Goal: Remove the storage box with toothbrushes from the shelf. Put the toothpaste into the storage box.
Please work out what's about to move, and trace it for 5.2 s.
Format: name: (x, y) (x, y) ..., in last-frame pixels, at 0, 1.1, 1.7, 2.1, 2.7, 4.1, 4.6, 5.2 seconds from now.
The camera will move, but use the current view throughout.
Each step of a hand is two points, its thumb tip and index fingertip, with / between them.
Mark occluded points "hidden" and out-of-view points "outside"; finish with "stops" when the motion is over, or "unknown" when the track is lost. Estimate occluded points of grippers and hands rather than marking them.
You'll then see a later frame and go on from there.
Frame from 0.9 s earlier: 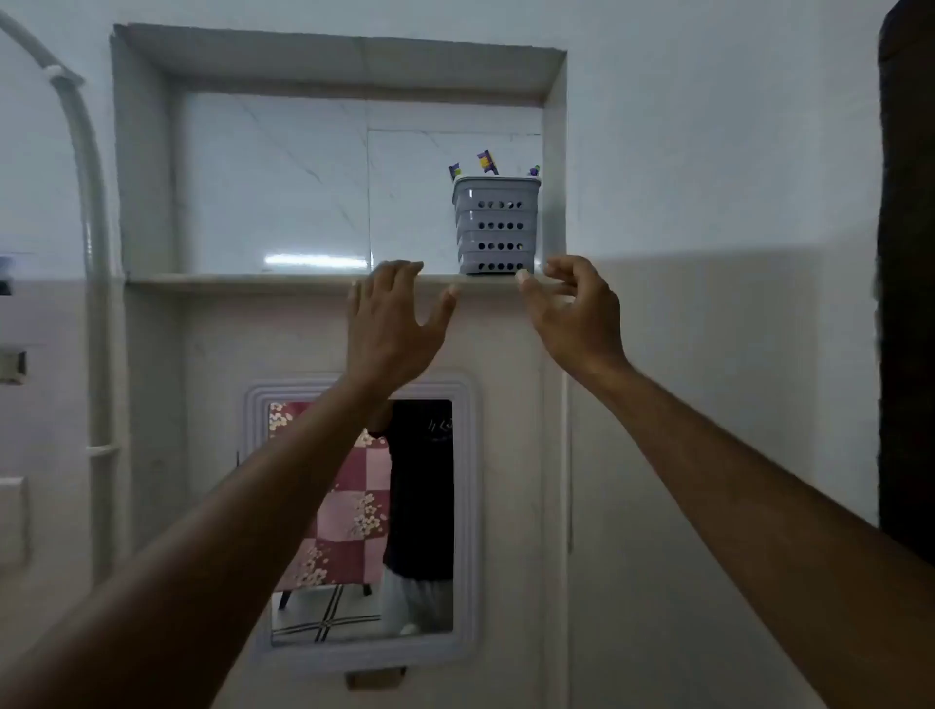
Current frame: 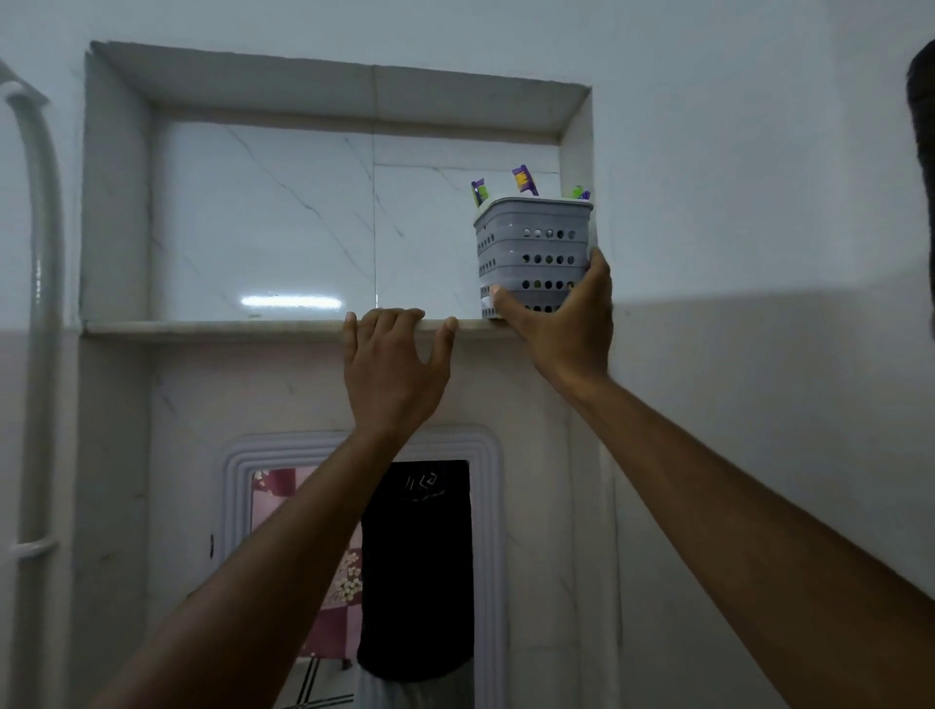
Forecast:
gray toothbrush storage box: (535, 257) outside outside outside outside outside outside outside
left hand: (449, 321)/(419, 314) outside outside outside outside outside outside outside
right hand: (492, 287)/(583, 248) outside outside outside outside outside outside outside

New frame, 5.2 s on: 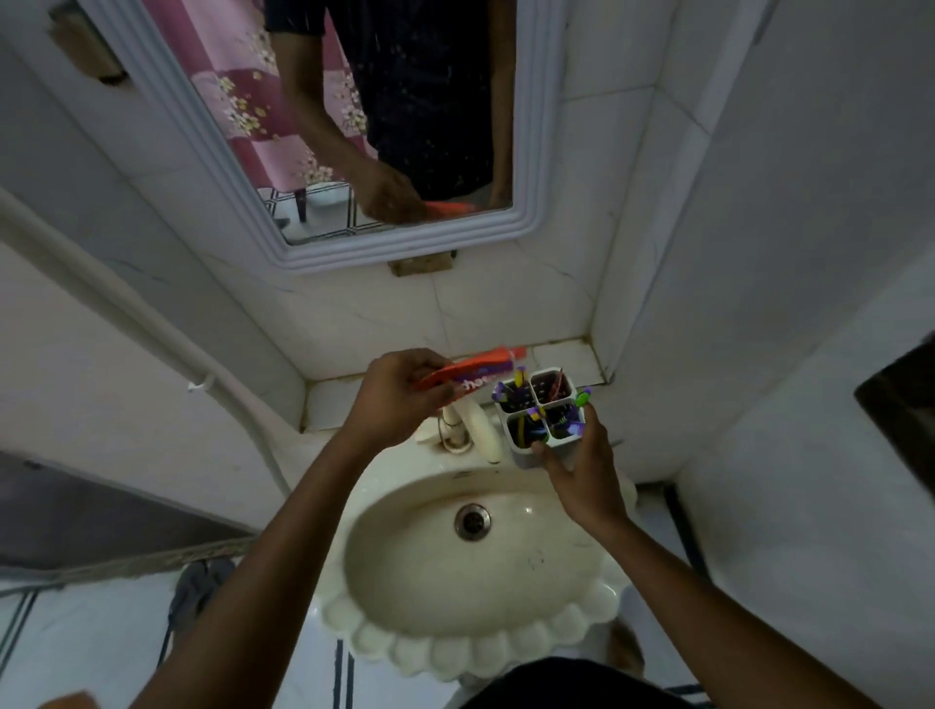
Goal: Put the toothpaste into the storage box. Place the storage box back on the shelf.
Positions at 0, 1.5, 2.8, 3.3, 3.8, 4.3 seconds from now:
gray toothbrush storage box: (541, 415) (544, 421) outside hidden hidden hidden
red toothpaste tube: (467, 371) (539, 436) hidden hidden hidden hidden
left hand: (454, 389)/(451, 372) (504, 383)/(500, 386) outside unknown
right hand: (534, 443)/(581, 401) (521, 476)/(587, 405) outside unknown

